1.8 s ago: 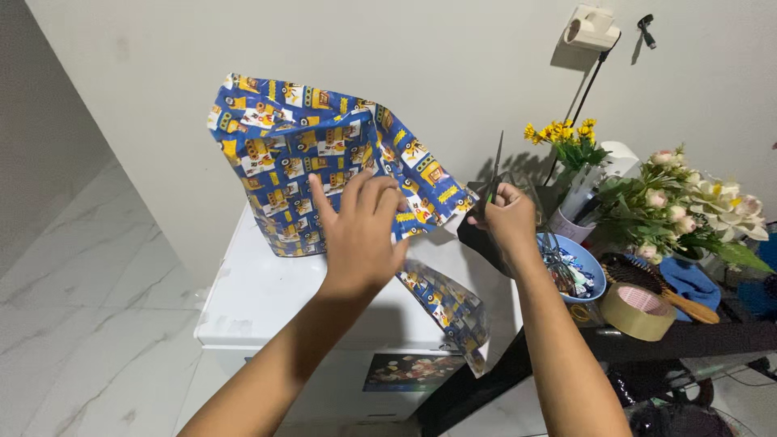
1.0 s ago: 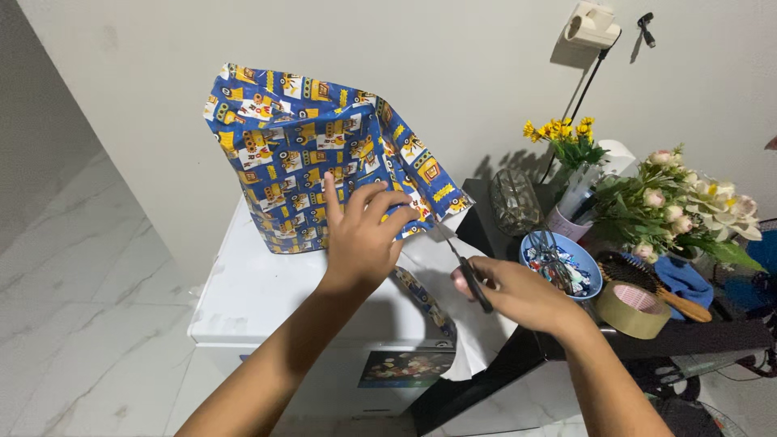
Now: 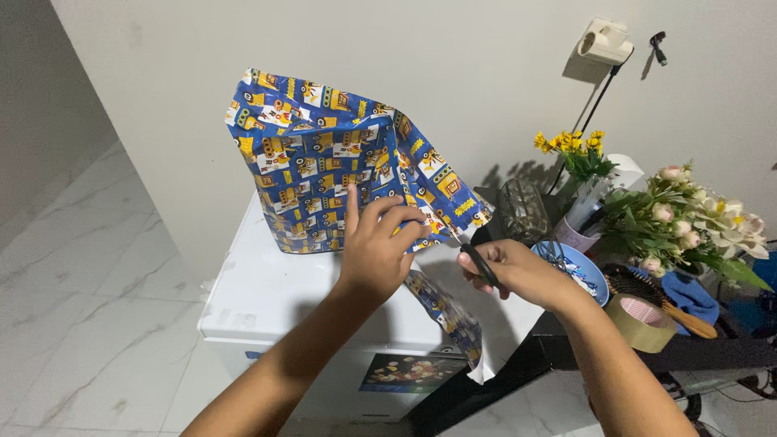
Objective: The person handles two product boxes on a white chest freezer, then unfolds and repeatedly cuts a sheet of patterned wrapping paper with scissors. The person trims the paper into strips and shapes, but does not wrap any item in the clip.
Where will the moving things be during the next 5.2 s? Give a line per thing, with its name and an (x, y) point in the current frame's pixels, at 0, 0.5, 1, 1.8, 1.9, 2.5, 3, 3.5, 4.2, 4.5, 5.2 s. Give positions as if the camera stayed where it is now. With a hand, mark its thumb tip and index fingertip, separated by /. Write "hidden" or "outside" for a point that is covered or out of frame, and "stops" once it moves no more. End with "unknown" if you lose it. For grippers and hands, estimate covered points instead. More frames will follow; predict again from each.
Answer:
blue and yellow patterned wrapping paper: (352, 164) (351, 167) (354, 172) (370, 191) (369, 191) (392, 221) (384, 220) (393, 216) (396, 212) (406, 219) (403, 220)
black-handled scissors: (467, 249) (460, 245) (458, 242) (460, 239) (462, 240) (487, 267) (493, 277) (506, 267) (488, 173) (478, 178) (537, 249)
left hand: (408, 246)/(423, 234) (406, 251)/(422, 241) (407, 259)/(424, 249) (424, 275)/(435, 264) (434, 281)/(436, 268) (277, 219)/(283, 194) (304, 221)/(311, 178) (367, 177)/(378, 134) (365, 193)/(365, 160) (378, 211)/(387, 191) (382, 197)/(386, 188)
right hand: (461, 260)/(475, 285) (454, 252)/(466, 280) (450, 248)/(458, 275) (454, 247)/(468, 266) (457, 252)/(467, 265) (486, 284)/(484, 264) (498, 298)/(493, 285) (499, 281)/(513, 289) (474, 195)/(465, 198) (476, 199)/(470, 196) (508, 249)/(525, 246)

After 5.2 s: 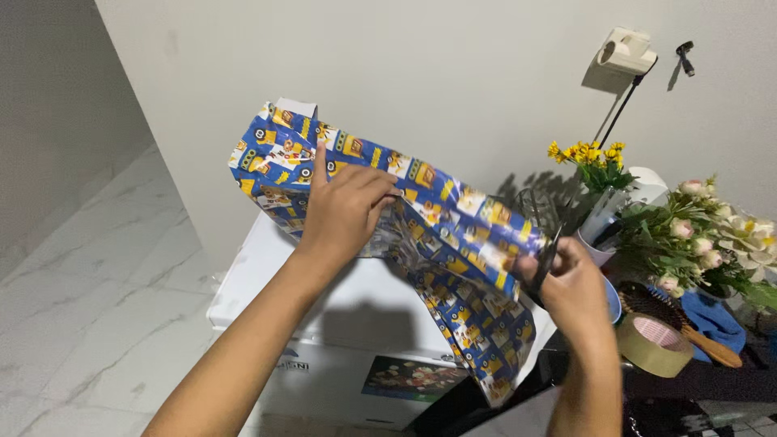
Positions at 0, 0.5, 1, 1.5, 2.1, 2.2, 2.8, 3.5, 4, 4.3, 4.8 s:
blue and yellow patterned wrapping paper: (410, 221) (399, 210) (389, 222) (386, 229) (385, 229) (386, 229) (382, 230) (388, 232) (384, 232) (389, 233) (392, 233)
black-handled scissors: (548, 255) (572, 203) (543, 282) (506, 270) (525, 265) (529, 274) (518, 287) (513, 288) (503, 283) (495, 285) (483, 276)
left hand: (390, 198)/(394, 189) (363, 222)/(390, 223) (388, 258)/(400, 259) (391, 262)/(401, 263) (385, 266)/(394, 265) (385, 267)/(392, 265) (384, 271)/(387, 271) (387, 279)/(389, 279) (386, 275)/(389, 277) (388, 281)/(393, 281) (391, 282)/(398, 281)
right hand: (518, 254)/(536, 251) (544, 211)/(550, 202) (571, 306)/(573, 287) (515, 293)/(539, 289) (533, 286)/(538, 294) (538, 292)/(548, 302) (520, 305)/(545, 316) (527, 296)/(519, 298) (505, 299)/(531, 311) (498, 300)/(532, 313) (488, 293)/(512, 297)

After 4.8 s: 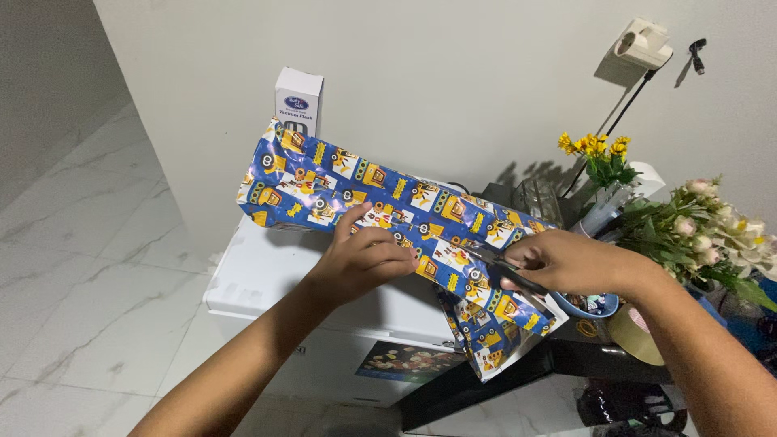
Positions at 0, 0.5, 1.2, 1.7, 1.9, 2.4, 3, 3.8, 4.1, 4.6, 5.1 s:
black-handled scissors: (498, 263) (479, 263) (464, 257) (459, 254) (448, 250) (444, 248) (429, 244) (413, 233) (423, 233) (415, 235) (400, 232)
left hand: (405, 268)/(413, 266) (406, 280)/(415, 277) (404, 288)/(417, 282) (408, 287)/(420, 280) (410, 288)/(420, 284) (409, 290)/(418, 286) (413, 292)/(419, 288) (416, 289)/(421, 284) (365, 258)/(376, 243) (336, 244)/(344, 243) (335, 248)/(347, 246)
right hand: (504, 280)/(525, 285) (483, 280)/(502, 282) (477, 269)/(483, 280) (464, 270)/(495, 274) (456, 264)/(485, 269) (456, 264)/(477, 263) (438, 265)/(476, 262) (417, 252)/(440, 252) (427, 251)/(462, 255) (420, 252)/(445, 256) (419, 246)/(437, 245)

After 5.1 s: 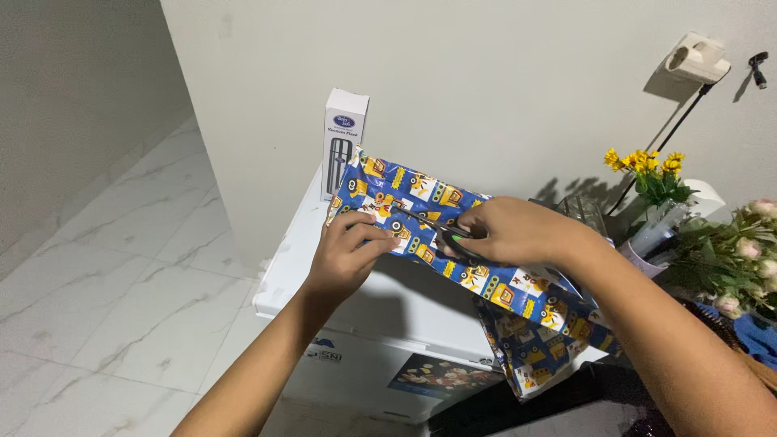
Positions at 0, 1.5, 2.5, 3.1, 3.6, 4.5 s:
blue and yellow patterned wrapping paper: (455, 231) (449, 233) (455, 233) (466, 235) (454, 220) (446, 158)
black-handled scissors: (443, 233) (454, 250) (506, 183) (504, 181) (480, 155) (497, 205)
left hand: (380, 245)/(392, 244) (378, 255)/(393, 253) (361, 206)/(338, 153) (367, 228)/(403, 202) (383, 226)/(375, 218) (365, 244)/(365, 235)
right hand: (462, 247)/(478, 247) (472, 274)/(479, 257) (503, 199)/(513, 184) (502, 196)/(515, 175) (486, 174)/(495, 150) (485, 209)/(491, 199)

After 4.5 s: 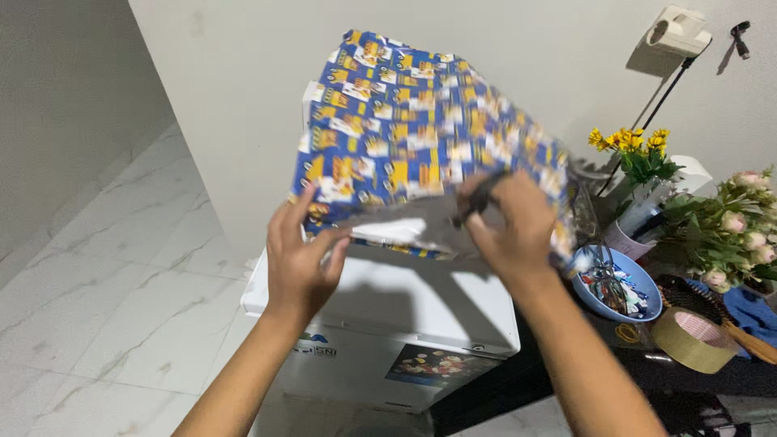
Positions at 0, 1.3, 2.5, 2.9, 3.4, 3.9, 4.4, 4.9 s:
blue and yellow patterned wrapping paper: (425, 152) (427, 169) (426, 173) (428, 174) (440, 195) (445, 205) (438, 221) (448, 208)
black-handled scissors: (478, 200) (467, 253) (452, 259) (453, 261) (500, 307) (505, 253) (485, 255) (501, 239)
left hand: (344, 244)/(343, 235) (382, 231)/(377, 221) (386, 240)/(381, 234) (393, 242)/(388, 236) (420, 261)/(410, 256) (405, 262)/(395, 249) (390, 284)/(380, 249) (387, 215)/(383, 209)
right hand: (467, 204)/(471, 194) (467, 279)/(479, 240) (453, 278)/(466, 261) (454, 284)/(470, 273) (490, 323)/(504, 312) (501, 256)/(483, 246) (462, 254)/(476, 251) (464, 245)/(483, 234)

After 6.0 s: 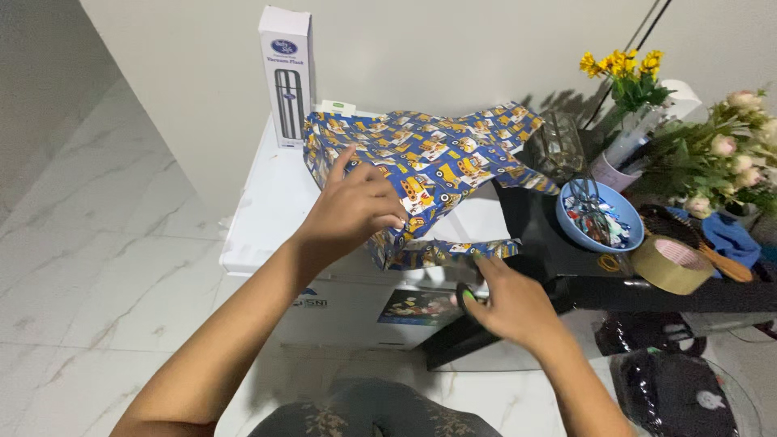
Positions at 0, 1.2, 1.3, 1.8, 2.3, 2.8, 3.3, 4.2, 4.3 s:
blue and yellow patterned wrapping paper: (425, 170) (425, 165) (424, 164) (427, 163) (434, 163) (425, 164) (417, 186) (443, 175) (436, 175)
black-handled scissors: (469, 277) (444, 270) (445, 269) (440, 264) (439, 262) (497, 269) (449, 280) (521, 243) (505, 262)
left hand: (402, 228)/(397, 220) (432, 232)/(438, 224) (433, 234)/(438, 224) (432, 240)/(438, 231) (433, 231)/(433, 225) (388, 209)/(387, 206) (388, 275)/(387, 266) (404, 181)/(396, 177) (396, 179)/(388, 174)
right hand: (461, 300)/(477, 261) (446, 285)/(464, 278) (447, 284)/(462, 277) (443, 280)/(458, 273) (443, 278)/(458, 268) (473, 291)/(490, 262) (436, 285)/(446, 253) (498, 260)/(500, 236) (490, 277)/(499, 250)

